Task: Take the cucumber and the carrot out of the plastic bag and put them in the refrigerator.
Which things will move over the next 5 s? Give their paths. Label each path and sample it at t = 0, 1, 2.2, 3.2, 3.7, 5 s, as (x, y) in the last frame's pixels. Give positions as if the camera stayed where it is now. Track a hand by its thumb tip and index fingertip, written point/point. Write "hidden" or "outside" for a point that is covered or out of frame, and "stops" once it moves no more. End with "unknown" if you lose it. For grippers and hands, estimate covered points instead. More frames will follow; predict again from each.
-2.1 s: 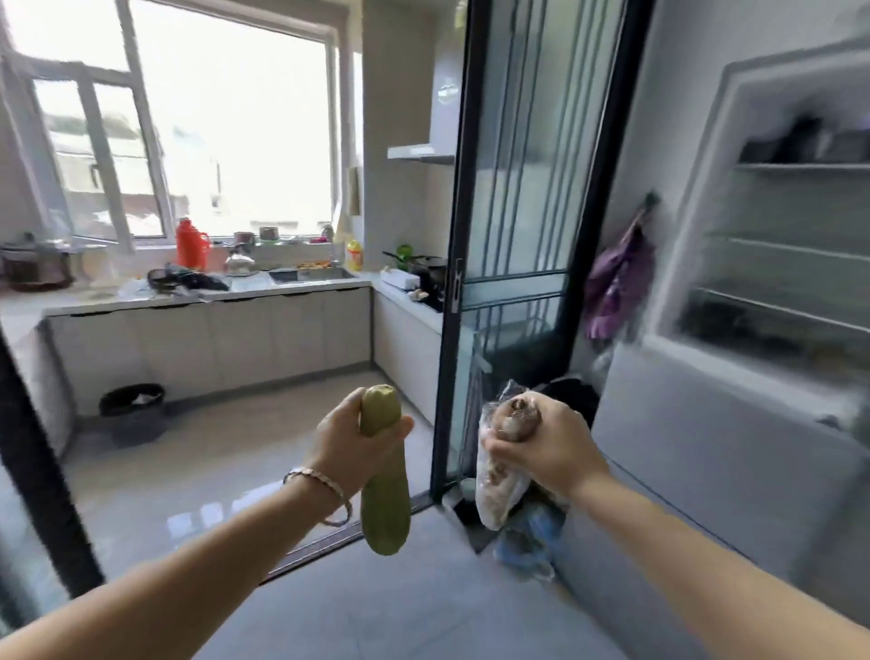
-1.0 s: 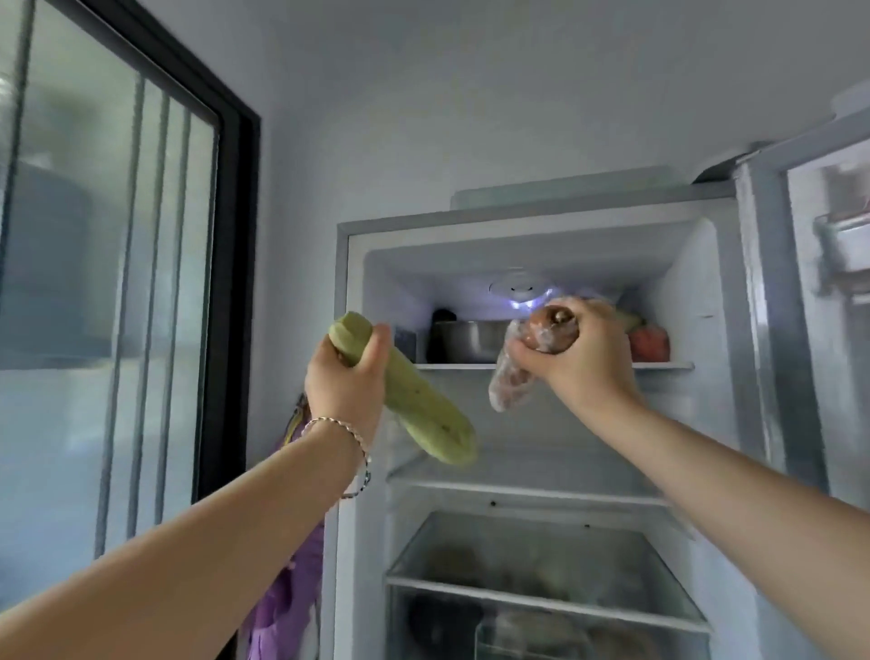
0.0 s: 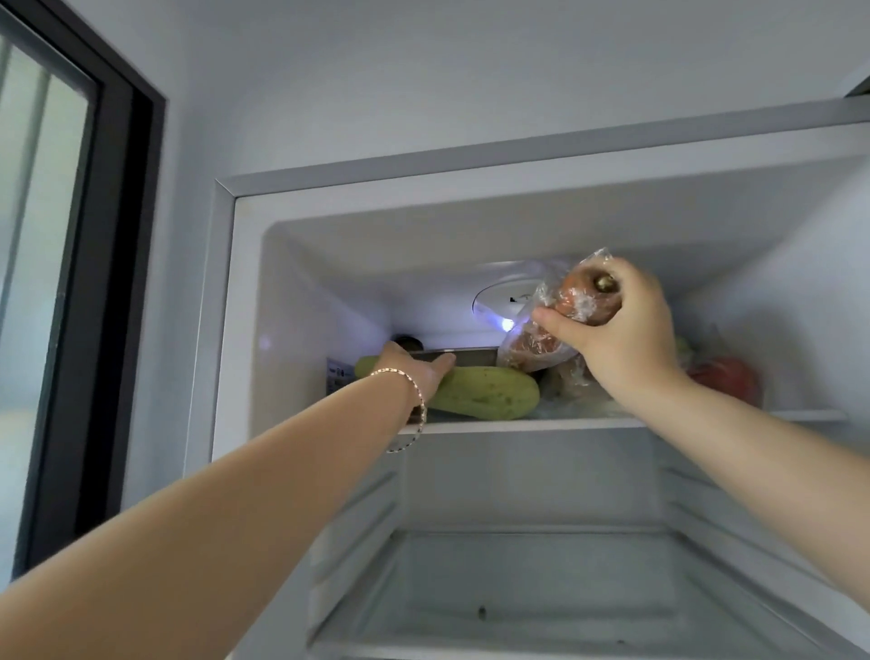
pale green zucchini-like cucumber: (455, 391) (497, 397) (443, 398) (461, 423) hidden hidden
plastic-wrapped carrot: (560, 316) (374, 372) (375, 405) (368, 424) hidden hidden
left hand: (451, 350)/(405, 350) (382, 332)/(383, 313) (369, 389)/(371, 375) unknown
right hand: (533, 312)/(570, 274) (345, 391)/(356, 331) (474, 412)/(474, 364) outside unknown

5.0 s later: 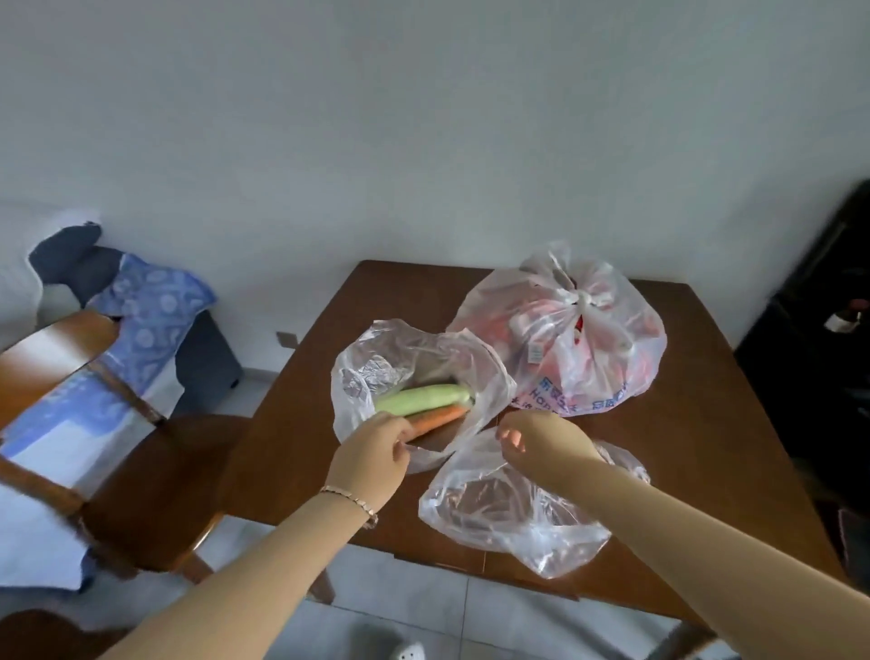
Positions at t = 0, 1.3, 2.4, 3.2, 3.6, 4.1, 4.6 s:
pale green zucchini-like cucumber: (421, 399) (415, 386) (371, 238) (557, 253) hidden hidden hidden
unwrapped orange carrot: (432, 420) (387, 382) (444, 264) (659, 354) hidden hidden hidden
clear plastic bag: (415, 381) (375, 378) (369, 213) (369, 213) hidden hidden hidden
left hand: (402, 435)/(417, 428) (378, 400)/(376, 400) (372, 232)/(356, 223) (531, 284)/(578, 312) unknown
right hand: (504, 434)/(492, 433) (387, 398)/(387, 400) (435, 259)/(452, 260) (645, 349)/(686, 335) unknown

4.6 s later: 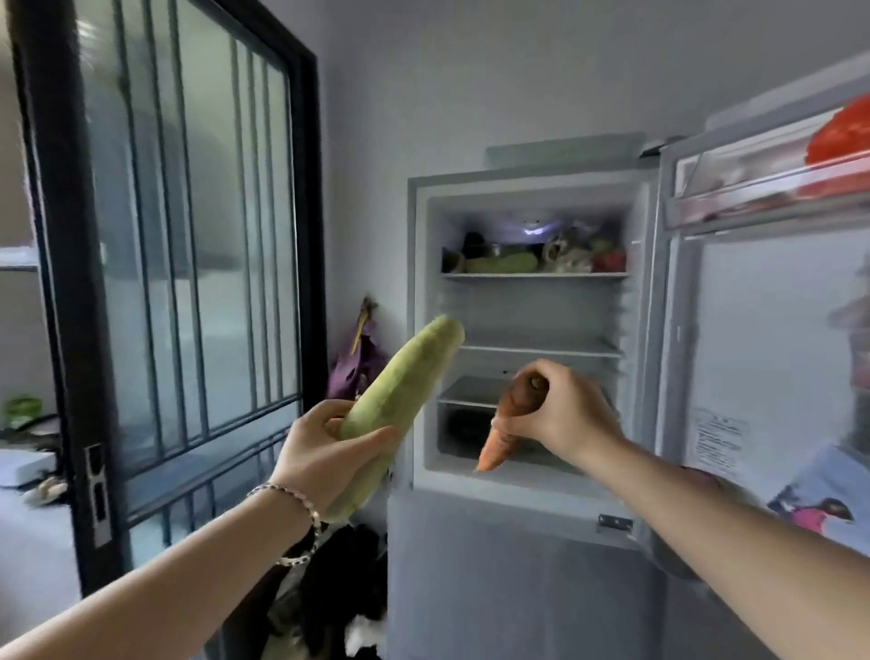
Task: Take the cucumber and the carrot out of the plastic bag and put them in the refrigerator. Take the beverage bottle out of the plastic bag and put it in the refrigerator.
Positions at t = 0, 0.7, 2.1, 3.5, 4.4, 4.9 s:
pale green zucchini-like cucumber: (390, 412) (496, 257) (509, 263) (505, 262) hidden hidden
unwrapped orange carrot: (513, 418) (556, 235) (499, 244) (507, 248) hidden hidden
left hand: (397, 435)/(375, 413) (480, 275)/(477, 244) (490, 256)/(487, 241) (425, 350)/(422, 358) unknown
right hand: (493, 423)/(512, 393) (548, 239)/(558, 220) (496, 240)/(505, 241) (461, 326)/(461, 327) unknown

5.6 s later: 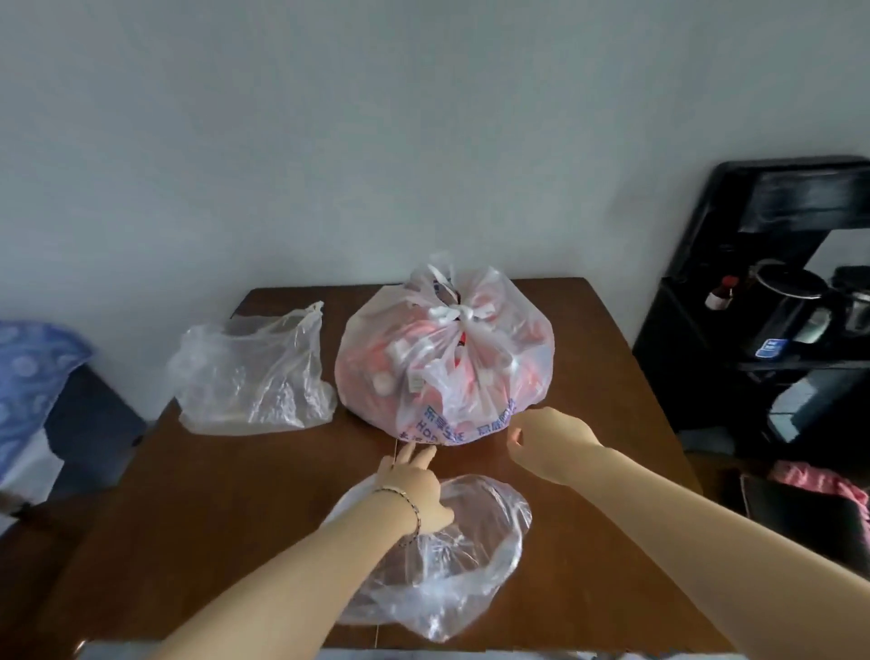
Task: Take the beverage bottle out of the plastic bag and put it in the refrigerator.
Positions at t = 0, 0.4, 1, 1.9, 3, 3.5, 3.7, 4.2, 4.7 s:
clear plastic bag: (435, 558) (389, 438) (305, 308) (309, 298) stops
left hand: (448, 511)/(426, 504) (406, 311)/(381, 328) (364, 280)/(360, 275) (464, 321)/(462, 322) (463, 338)/(461, 287) (356, 337)/(365, 339) (370, 346)/(370, 345) (319, 358)/(326, 295) (335, 337)/(331, 344)
right hand: (518, 430)/(513, 435) (495, 333)/(493, 339) (458, 317)/(465, 314) (468, 336)/(468, 327) (468, 338)/(472, 327) (490, 324)/(486, 340) (475, 319)/(474, 318) (571, 335)/(590, 303) (532, 331)/(524, 335)

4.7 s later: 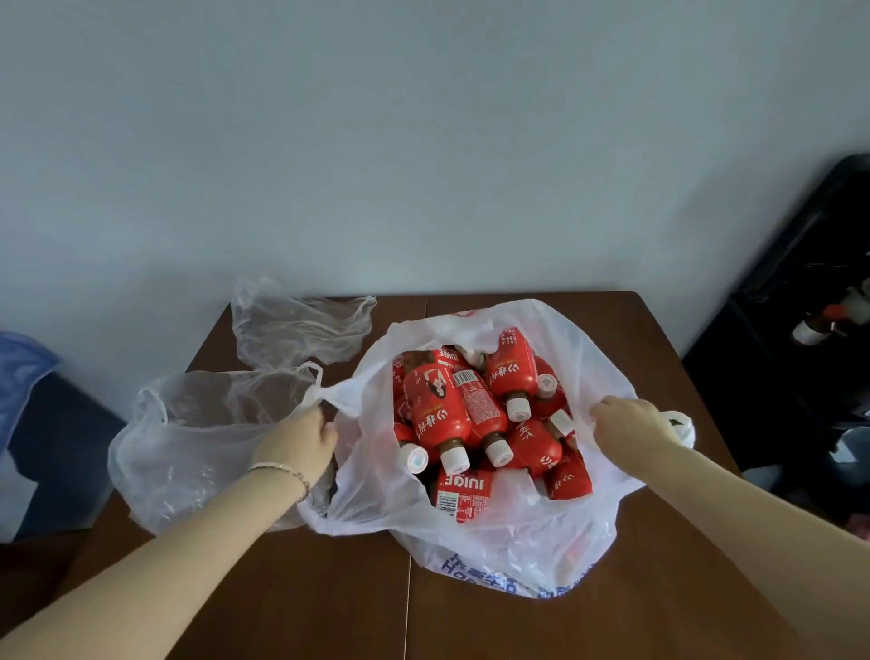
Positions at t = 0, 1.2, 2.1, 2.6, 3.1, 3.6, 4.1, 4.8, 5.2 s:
red juice bottle with white cap: (436, 407) (458, 502) (407, 628) (380, 581) (357, 644) outside hidden hidden hidden
red juice bottle with white cap: (478, 494) (516, 504) (477, 533) (441, 483) (433, 512) (523, 611) hidden hidden hidden
red juice bottle with white cap: (536, 445) (536, 445) (523, 456) (508, 475) (504, 458) outside hidden hidden hidden
left hand: (330, 426)/(325, 435) (475, 439)/(466, 440) (493, 519)/(463, 485) (460, 477)/(429, 450) (455, 519)/(404, 490) (574, 601)/(525, 524) unknown
right hand: (601, 414)/(585, 410) (501, 481)/(515, 470) (466, 485)/(472, 470) (478, 453)/(491, 428) (490, 427)/(501, 417) (644, 587)/(690, 598) unknown

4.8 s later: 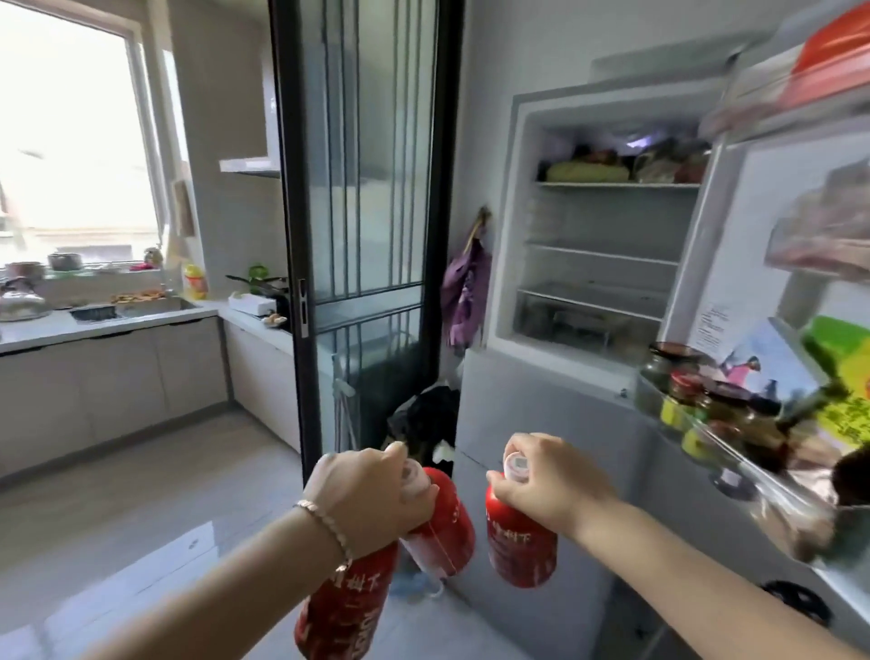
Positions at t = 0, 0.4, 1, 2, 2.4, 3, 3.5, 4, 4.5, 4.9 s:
red juice bottle with white cap: (347, 601) (454, 359) (514, 286) (518, 284) (539, 278) (536, 281) (564, 271) (586, 281) (593, 273) (603, 272)
red juice bottle with white cap: (435, 521) (500, 333) (544, 265) (543, 268) (564, 273) (573, 278) (570, 243) (573, 273) (579, 267) (579, 267)
red juice bottle with white cap: (521, 528) (557, 350) (581, 271) (555, 253) (555, 253) (555, 253) (557, 258) (558, 263) stops
left hand: (438, 478)/(400, 476) (513, 317)/(492, 313) (549, 252)/(532, 250) (552, 258)/(540, 258) (565, 252)/(551, 252) (553, 249)/(545, 254) (580, 240)/(569, 250) (575, 277)/(566, 266) (568, 283)/(565, 280) (565, 286)/(567, 276)
right hand: (480, 468)/(504, 468) (546, 321)/(565, 327) (583, 246)/(589, 255) (555, 288)/(555, 278) (550, 283)/(567, 263) (559, 279)/(580, 272) (548, 281)/(565, 259) (569, 281)/(595, 268) (582, 288)/(601, 280) (591, 293)/(599, 286)

